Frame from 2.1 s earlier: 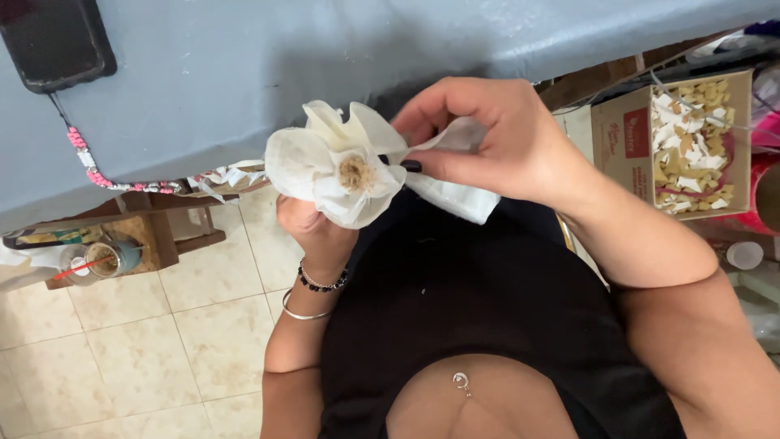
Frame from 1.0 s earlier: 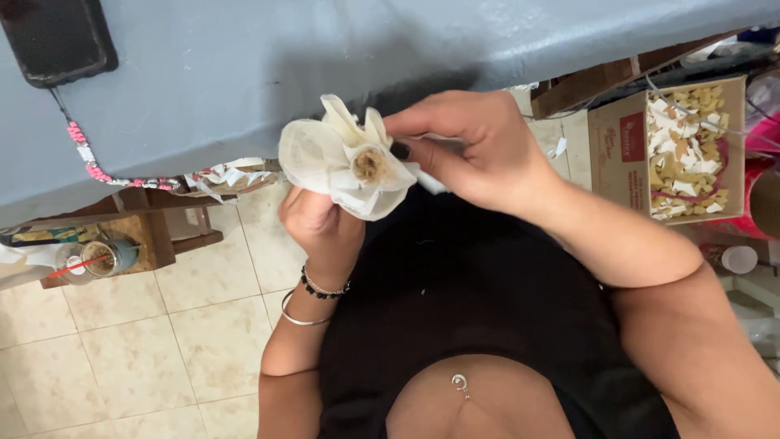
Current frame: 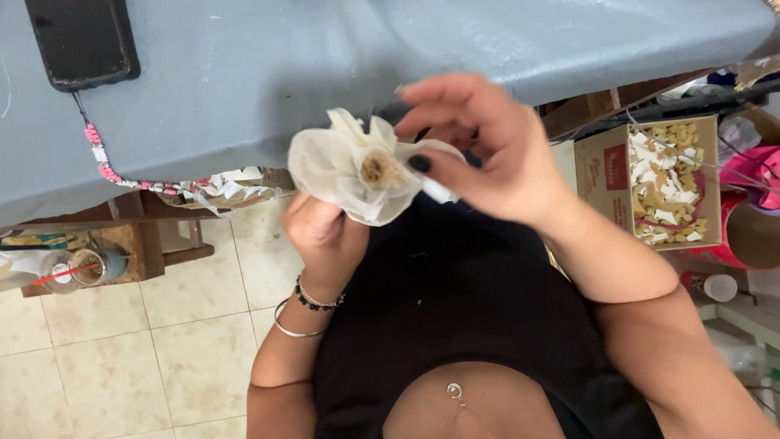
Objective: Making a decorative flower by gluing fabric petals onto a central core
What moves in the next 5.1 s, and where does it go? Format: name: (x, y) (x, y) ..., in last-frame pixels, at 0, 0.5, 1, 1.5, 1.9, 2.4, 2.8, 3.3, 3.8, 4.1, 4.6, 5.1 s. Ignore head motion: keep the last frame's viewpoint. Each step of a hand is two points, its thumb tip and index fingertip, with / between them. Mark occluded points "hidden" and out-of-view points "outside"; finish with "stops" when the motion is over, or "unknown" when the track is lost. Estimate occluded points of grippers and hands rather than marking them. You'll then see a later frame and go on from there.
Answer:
white fabric flower with burlap center on a stick: (366, 168) (392, 181) (357, 159) (376, 161) (368, 169) (370, 166) (374, 146) (397, 106) (403, 132) (411, 220) (393, 239) (382, 231)
left hand: (363, 186)/(358, 208) (375, 190)/(359, 215) (360, 182)/(344, 219) (366, 183)/(365, 201) (367, 189)/(367, 201) (363, 188)/(365, 195) (371, 170)/(371, 175) (393, 148)/(390, 168) (387, 163)/(397, 169) (389, 218)/(380, 208) (379, 219)/(375, 207) (372, 225)/(353, 210)
right hand: (424, 157)/(412, 103) (411, 151)/(419, 156) (410, 189)/(402, 141) (396, 170)/(411, 133) (394, 177)/(406, 152) (395, 163)/(407, 153) (395, 145)/(412, 131) (418, 134)/(434, 107) (425, 142)/(440, 134) (441, 199)/(447, 193) (427, 199)/(428, 200) (423, 201)/(417, 189)

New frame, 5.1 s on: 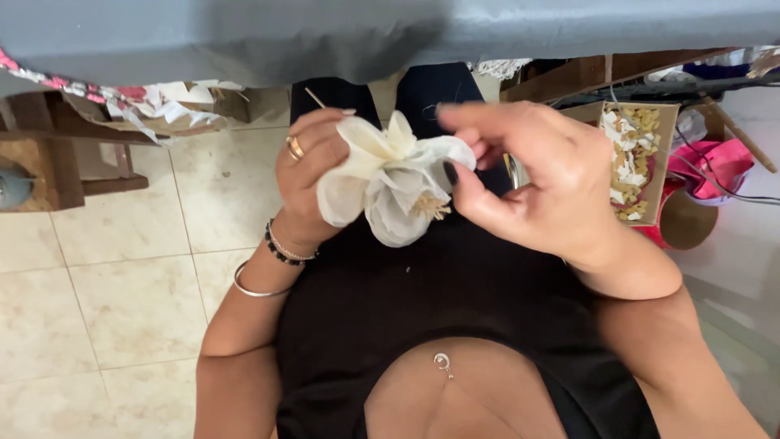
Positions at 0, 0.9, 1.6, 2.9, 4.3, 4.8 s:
white fabric flower with burlap center on a stick: (392, 180) (382, 179) (395, 164) (385, 146) (402, 136) (411, 163)
left hand: (376, 172)/(354, 151) (378, 183)/(374, 141) (382, 168)/(378, 148) (386, 163)/(376, 145) (404, 161)/(393, 148) (392, 161)/(375, 147)
right hand: (454, 150)/(448, 134) (453, 198)/(443, 184) (449, 155)/(447, 165) (446, 162)/(442, 145) (443, 159)/(460, 159) (414, 175)/(429, 151)

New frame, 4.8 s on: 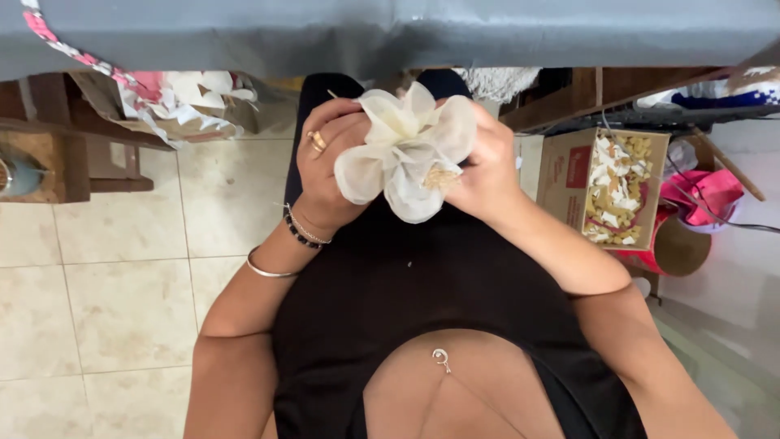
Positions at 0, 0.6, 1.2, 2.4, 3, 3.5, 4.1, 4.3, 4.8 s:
white fabric flower with burlap center on a stick: (406, 152) (403, 162) (426, 171) (387, 149) (381, 122) (390, 102) (396, 103) (395, 101) (377, 93)
left hand: (388, 147)/(373, 136) (394, 148)/(377, 144) (394, 165)/(393, 161) (386, 162)/(381, 142) (382, 160)/(358, 169) (393, 142)/(396, 146) (390, 141)/(386, 157) (383, 141)/(371, 164) (391, 140)/(394, 137)
right hand: (408, 163)/(423, 143) (408, 161)/(423, 149) (396, 172)/(418, 145) (456, 202)/(475, 82) (436, 140)/(450, 126) (449, 132)/(475, 117) (420, 158)/(432, 126) (419, 150)/(446, 111) (460, 121)/(452, 129)

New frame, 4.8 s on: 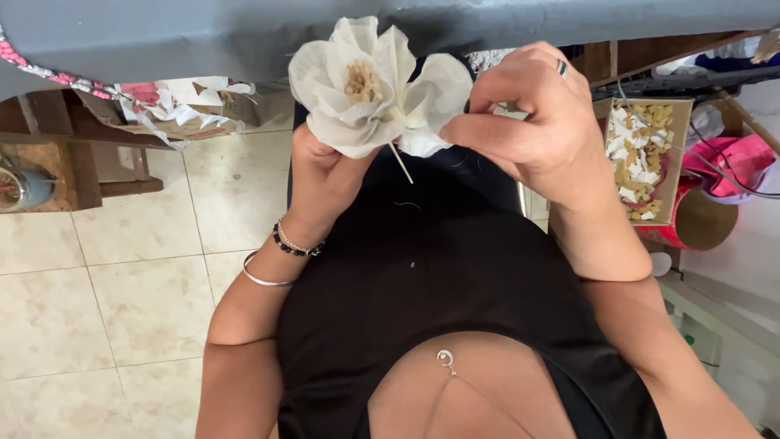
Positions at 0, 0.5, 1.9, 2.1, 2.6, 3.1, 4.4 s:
white fabric flower with burlap center on a stick: (366, 90) (347, 42) outside outside outside outside (317, 98)
left hand: (386, 137)/(389, 133) (376, 101)/(384, 114) (355, 58)/(359, 59) (350, 58)/(356, 69) (353, 59)/(355, 69) (341, 51)/(340, 87) (366, 96)/(348, 57)
right hand: (455, 117)/(447, 125) (503, 80)/(495, 72) (351, 56)/(363, 10) (362, 50)/(368, 38) outside (376, 5)/(372, 6) (386, 35)/(384, 5)

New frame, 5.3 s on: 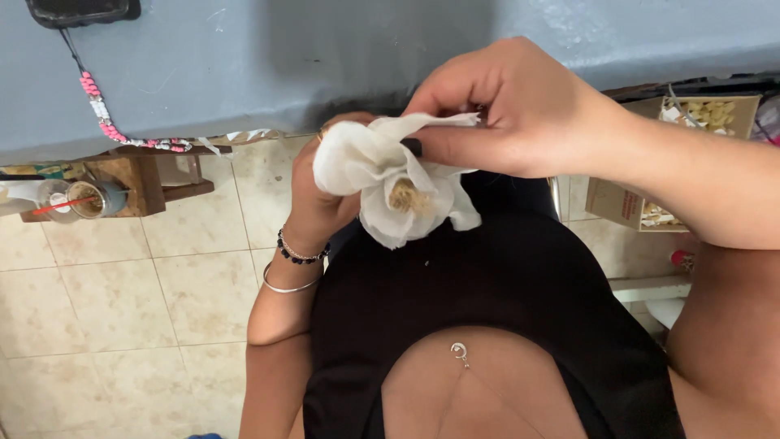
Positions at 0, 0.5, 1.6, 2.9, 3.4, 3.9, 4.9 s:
white fabric flower with burlap center on a stick: (392, 178) (384, 163) (390, 117) (394, 174) (395, 172) (393, 157) (396, 172)
left hand: (383, 168)/(380, 134) (372, 160)/(359, 182) (385, 148)/(387, 162) (389, 188)/(383, 179) (391, 176)/(383, 145) (385, 159)/(385, 166) (397, 174)/(370, 142)
right hand: (413, 144)/(397, 146) (411, 133)/(396, 135) (423, 145)/(415, 136) (432, 144)/(445, 132) (432, 130)/(449, 121) (435, 143)/(438, 132) (432, 120)/(445, 127)

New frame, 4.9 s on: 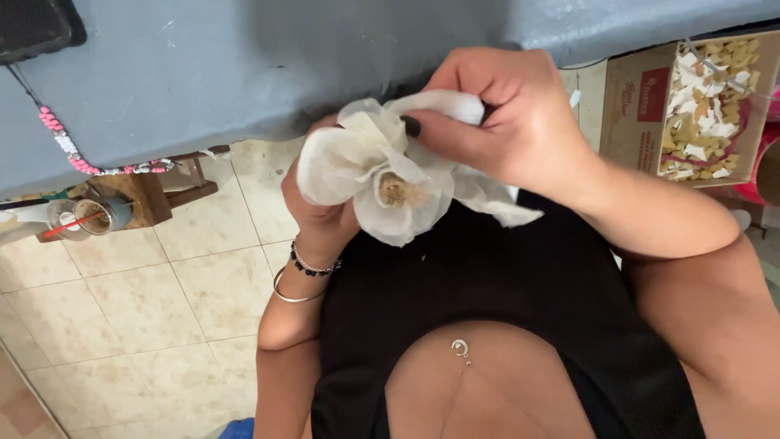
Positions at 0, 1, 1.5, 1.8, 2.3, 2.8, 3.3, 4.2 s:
white fabric flower with burlap center on a stick: (383, 174) (379, 144) (370, 135) (382, 138) (379, 139) (376, 186) (400, 225) (408, 210)
left hand: (386, 174)/(354, 142) (375, 161)/(375, 174) (373, 163)/(371, 182) (379, 159)/(384, 170) (374, 163)/(376, 183) (388, 208)/(372, 167) (387, 224)/(387, 191) (416, 204)/(410, 178)
right hand: (414, 116)/(428, 124) (444, 168)/(404, 86) (419, 145)/(436, 105) (414, 113)/(417, 128) (395, 140)/(427, 151) (445, 168)/(420, 78) (434, 176)/(441, 172) (443, 190)/(440, 173)

